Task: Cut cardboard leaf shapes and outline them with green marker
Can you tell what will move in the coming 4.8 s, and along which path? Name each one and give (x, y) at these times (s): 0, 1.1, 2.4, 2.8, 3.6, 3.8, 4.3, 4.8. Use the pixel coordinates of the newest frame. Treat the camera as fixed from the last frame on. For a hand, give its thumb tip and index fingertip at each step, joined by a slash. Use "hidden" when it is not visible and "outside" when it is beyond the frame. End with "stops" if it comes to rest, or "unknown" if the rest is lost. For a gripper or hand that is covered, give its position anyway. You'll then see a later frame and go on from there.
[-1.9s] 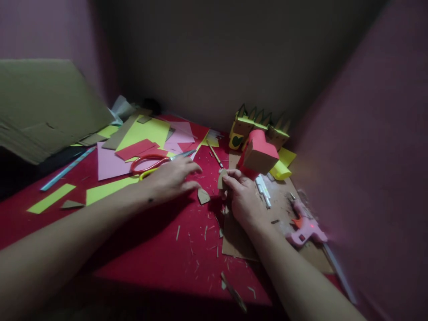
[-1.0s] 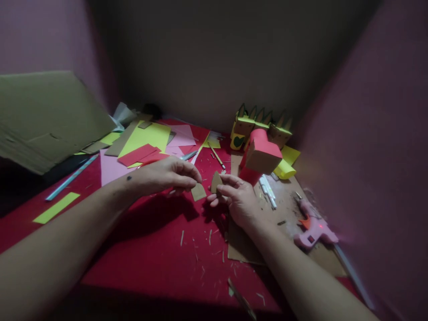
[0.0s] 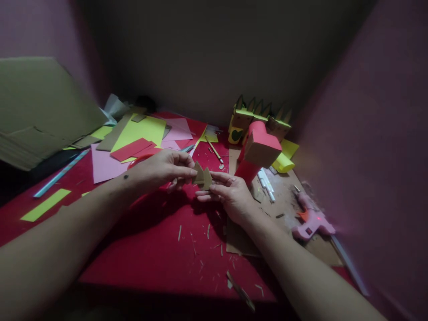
small cardboard leaf shape: (199, 176) (207, 178) stops
left hand: (199, 177)/(190, 176) (209, 183)/(204, 189) (205, 184)/(203, 186) (206, 183)/(204, 186) (205, 180)/(205, 184) (205, 179)/(206, 183) (205, 182)/(206, 184) (207, 183)/(206, 182)
right hand: (204, 185)/(204, 174) (202, 185)/(212, 179) (200, 188)/(209, 179) (202, 188)/(210, 179) (207, 181)/(206, 182) (201, 187)/(205, 182) (200, 185)/(204, 185) (198, 185)/(205, 187)

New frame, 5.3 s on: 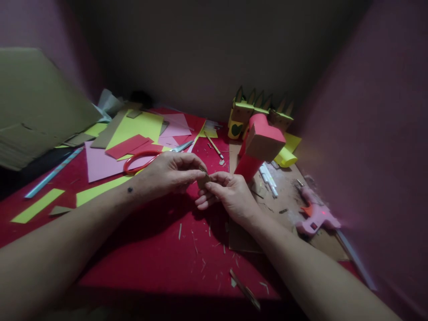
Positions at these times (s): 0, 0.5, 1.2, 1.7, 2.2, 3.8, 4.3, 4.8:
scissors with red and yellow handles: (154, 158) (154, 158) (154, 158) (154, 158) (154, 158) (150, 152) (165, 199) (175, 205)
small cardboard leaf shape: (205, 179) (206, 176) (206, 175) (206, 178) (210, 174) (212, 176) (221, 170) (228, 164)
left hand: (205, 176)/(206, 176) (207, 181)/(205, 179) (203, 177)/(206, 176) (201, 178)/(202, 179) (207, 178)/(207, 173) (152, 159)/(141, 155) (165, 207)/(173, 183) (169, 217)/(177, 193)
right hand: (197, 185)/(203, 185) (197, 185)/(203, 185) (210, 184)/(204, 187) (209, 171)/(201, 178) (206, 174)/(214, 175) (206, 176)/(215, 176) (212, 169)/(220, 170) (214, 168)/(217, 165)

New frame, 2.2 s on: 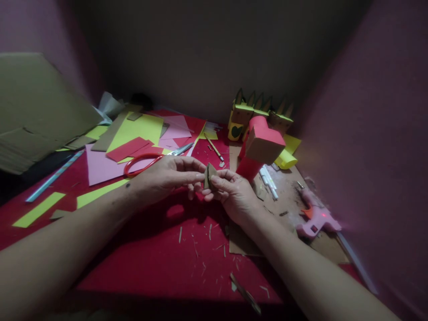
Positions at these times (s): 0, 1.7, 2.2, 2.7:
scissors with red and yellow handles: (153, 160) (151, 155) (167, 202) (176, 208)
small cardboard leaf shape: (208, 177) (199, 186) (199, 186) hidden
small cardboard leaf shape: (211, 177) (213, 179) (222, 173) (229, 168)
left hand: (208, 181)/(207, 176) (152, 162)/(142, 158) (166, 210)/(173, 186) (169, 220)/(177, 196)
right hand: (207, 177)/(214, 177) (206, 179)/(215, 179) (212, 173)/(220, 173) (215, 172)/(217, 168)

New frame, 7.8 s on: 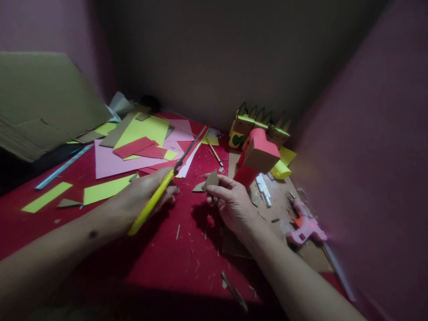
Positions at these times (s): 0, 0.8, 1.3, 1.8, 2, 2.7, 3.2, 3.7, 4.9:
scissors with red and yellow handles: hidden (181, 162) (148, 162) (144, 165) stops
small cardboard leaf shape: (199, 188) (199, 188) (199, 188) (206, 187) (206, 179) (208, 181) (210, 184) (206, 185) (202, 195)
small cardboard leaf shape: (211, 182) (201, 185) (220, 174) (223, 174) (223, 173) (211, 190) (209, 184) (203, 186) (201, 195)
right hand: (204, 186)/(207, 180) (205, 194)/(204, 185) (218, 175)/(227, 175) (221, 167)/(228, 171) (220, 167)/(228, 172) (208, 177)/(210, 183) (208, 180)/(207, 181) (199, 195)/(202, 185) (194, 194)/(203, 192)

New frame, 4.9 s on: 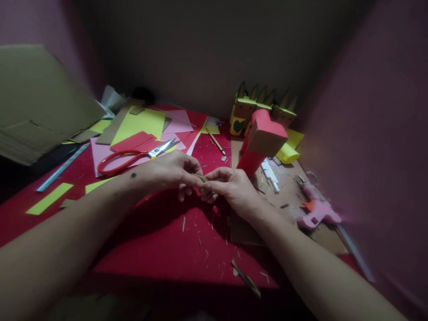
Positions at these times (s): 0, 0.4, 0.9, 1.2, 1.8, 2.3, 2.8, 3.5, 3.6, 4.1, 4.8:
small cardboard leaf shape: (203, 185) (207, 172) (206, 174) (207, 177) (211, 167) (208, 169) (207, 173) (214, 169) (214, 168) (208, 159) (200, 158)
small cardboard leaf shape: (204, 185) (209, 172) (207, 174) (208, 177) (211, 169) (207, 170) (206, 174) (213, 171) (213, 170) (211, 163) (207, 163)
left hand: (207, 187)/(201, 183) (212, 184)/(210, 171) (209, 185)/(211, 171) (209, 185)/(210, 172) (213, 173)/(212, 170) (210, 168)/(205, 167) (210, 174)/(205, 170) (211, 171)/(210, 172) (211, 171)/(211, 171) (215, 170)/(212, 171) (212, 168)/(205, 175)
right hand: (196, 184)/(206, 182) (209, 177)/(213, 174) (206, 177)/(211, 175) (206, 177)/(212, 173) (207, 174)/(211, 163) (196, 183)/(204, 181) (196, 181)/(201, 186) (202, 177)/(207, 185) (200, 177)/(207, 183) (205, 174)/(205, 179) (198, 174)/(203, 185)

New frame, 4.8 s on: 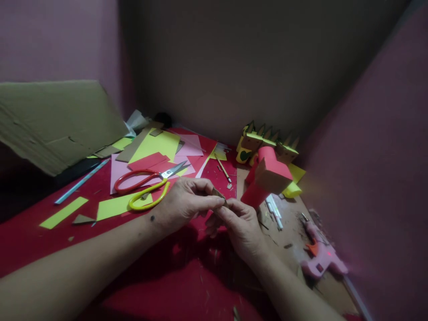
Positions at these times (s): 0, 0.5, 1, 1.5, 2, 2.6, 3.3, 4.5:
small cardboard leaf shape: (219, 195) (223, 198) (226, 204) (227, 202) (222, 205) (221, 198) (221, 200) (225, 200)
small cardboard leaf shape: (220, 195) (224, 198) (228, 203) (229, 202) (223, 205) (223, 198) (222, 201) (226, 200)
left hand: (224, 201)/(216, 206) (231, 210)/(220, 209) (230, 199)/(234, 201) (223, 183)/(220, 194) (231, 196)/(217, 206) (225, 204)/(223, 205) (224, 200)/(221, 204) (228, 196)/(214, 206)
right hand: (212, 206)/(213, 215) (216, 210)/(220, 215) (226, 209)/(219, 211) (226, 211)/(229, 212) (222, 207)/(222, 208) (221, 207)/(221, 217) (214, 208)/(217, 210) (222, 204)/(229, 210)

